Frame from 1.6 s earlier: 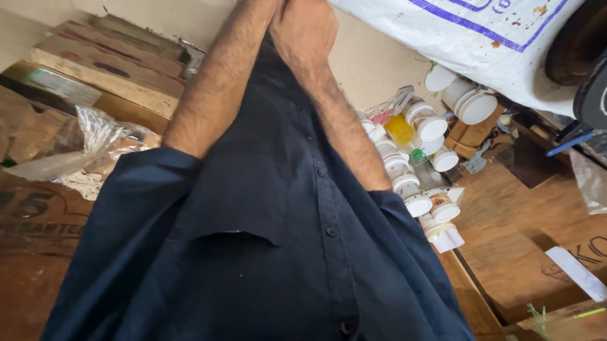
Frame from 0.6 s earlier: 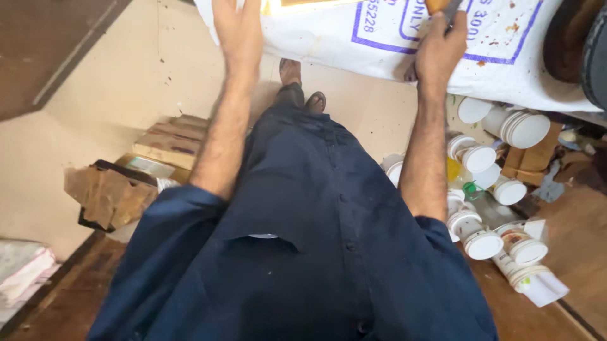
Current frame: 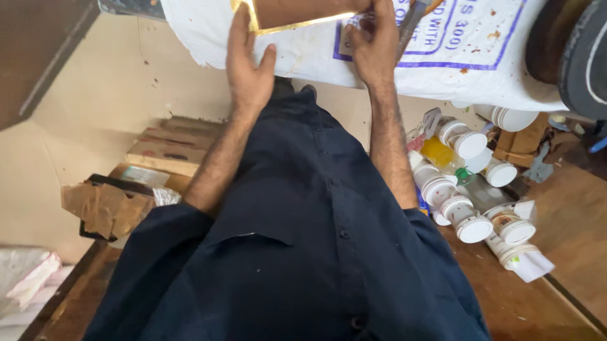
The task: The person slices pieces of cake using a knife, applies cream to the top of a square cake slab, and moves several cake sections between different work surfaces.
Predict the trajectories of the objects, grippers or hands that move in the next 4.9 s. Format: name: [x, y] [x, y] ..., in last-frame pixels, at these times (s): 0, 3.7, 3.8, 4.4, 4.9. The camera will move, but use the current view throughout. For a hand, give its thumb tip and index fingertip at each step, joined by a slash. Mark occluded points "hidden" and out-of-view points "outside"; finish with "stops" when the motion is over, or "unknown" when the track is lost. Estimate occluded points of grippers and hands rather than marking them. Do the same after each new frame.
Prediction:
square cake slab on gold board: [305, 13] hidden [262, 32] [307, 5] outside
long knife with dark wooden handle: [410, 27] [385, 65] [421, 39] outside outside
right hand: [349, 26]/outside [372, 76]/[387, 67] [406, 43]/[432, 34] [345, 21]/outside [362, 31]/[375, 18]

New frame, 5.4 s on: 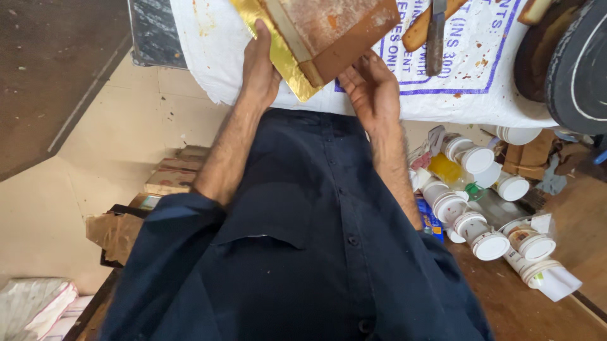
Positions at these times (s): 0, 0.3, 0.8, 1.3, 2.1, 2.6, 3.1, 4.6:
square cake slab on gold board: [322, 33] [304, 43] [308, 17] stops
long sponge cake slice: [353, 45] [357, 44] [362, 43] [354, 11] [369, 8] [477, 116] [602, 117] outside
blue-handled palette knife: [600, 157] [600, 157] [600, 157] [600, 157] [600, 157] [600, 157] outside outside
left hand: [257, 24]/[286, 23] [293, 79]/[307, 67] [334, 117]/[340, 111] [337, 114]/[344, 89] [319, 82]/[321, 59] [483, 53]/[512, 72] outside outside
right hand: [375, 56]/[358, 46] [372, 33]/[378, 20] [367, 12]/[379, 7] [349, 8]/[373, 3] [362, 5]/[379, 5] [595, 124]/[606, 117] outside outside

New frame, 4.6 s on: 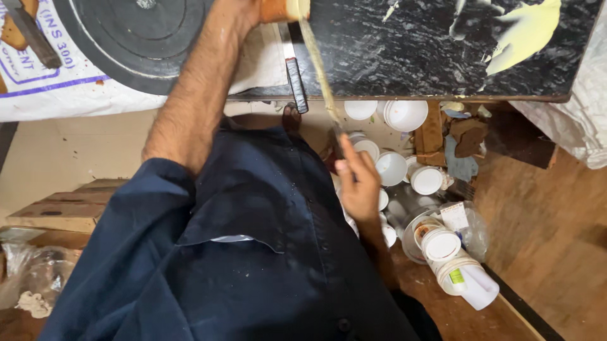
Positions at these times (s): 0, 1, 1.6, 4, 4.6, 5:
long sponge cake slice: [283, 9] [268, 27] [277, 42] outside outside outside
blue-handled palette knife: [324, 85] [301, 85] [362, 59] [30, 99] [37, 124] [8, 119]
left hand: outside [272, 12]/[287, 32] [269, 14]/[287, 33] outside outside outside
right hand: [341, 158]/[348, 132] [351, 136]/[346, 118] [370, 112]/[374, 89] [30, 103]/[35, 87] [27, 149]/[39, 127] outside/[7, 99]

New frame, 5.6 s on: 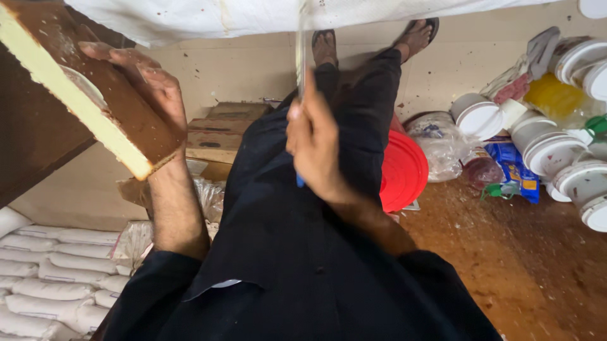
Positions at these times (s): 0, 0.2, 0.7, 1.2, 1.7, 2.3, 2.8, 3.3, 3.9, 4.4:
long sponge cake slice: [87, 90] [88, 96] [74, 99] [77, 101] [212, 3] outside outside outside outside outside
blue-handled palette knife: [302, 71] [267, 45] [231, 72] [276, 62] outside outside stops
left hand: [80, 95]/[92, 67] [74, 104]/[86, 76] [70, 110]/[85, 69] [51, 95]/[66, 52] outside outside outside outside outside outside
right hand: [292, 104]/[300, 64] [266, 67]/[276, 26] [221, 107]/[236, 60] [298, 135]/[297, 93] outside unknown

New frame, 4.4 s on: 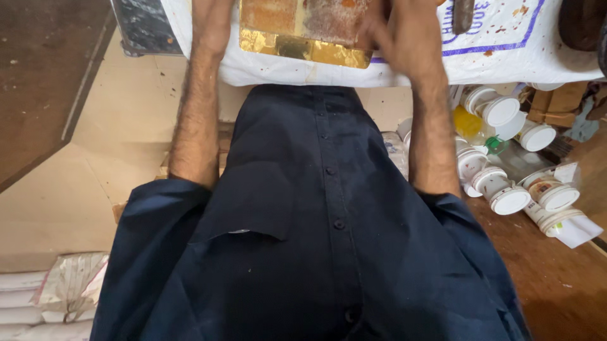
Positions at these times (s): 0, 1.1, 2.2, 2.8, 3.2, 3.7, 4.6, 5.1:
square cake slab on gold board: [303, 24] [308, 12] outside outside outside outside stops
long sponge cake slice: [372, 21] [372, 15] outside outside outside outside stops
off-white wiping cloth: hidden hidden hidden hidden hidden hidden [365, 37] [263, 21]
right hand: [372, 24]/[386, 4] outside [440, 2]/outside [471, 111]/[484, 88] [475, 133]/[482, 112] [486, 139]/[493, 119] [391, 23]/outside [281, 74]/[285, 24]

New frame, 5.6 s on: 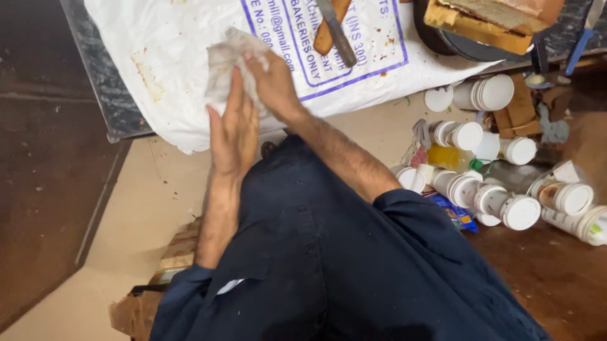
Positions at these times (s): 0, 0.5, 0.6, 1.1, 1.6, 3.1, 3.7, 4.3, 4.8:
off-white wiping cloth: [232, 68] [286, 38] [283, 36] outside outside outside hidden hidden hidden
large brown-crusted cake piece: hidden hidden hidden hidden outside [189, 90] [120, 221] [151, 292] hidden
small brown-crusted cake piece: hidden hidden hidden hidden outside outside [79, 210] [133, 301] hidden
left hand: [199, 116]/[239, 84] [273, 101]/[288, 74] [276, 67]/[264, 44] [250, 82]/[230, 68] [241, 108]/[233, 101] [175, 104]/[176, 80] [97, 230]/[95, 205] [186, 297]/[189, 302] [196, 287]/[192, 308]
right hand: [245, 53]/[242, 50] [290, 51]/[302, 21] [285, 59]/[299, 30] unknown

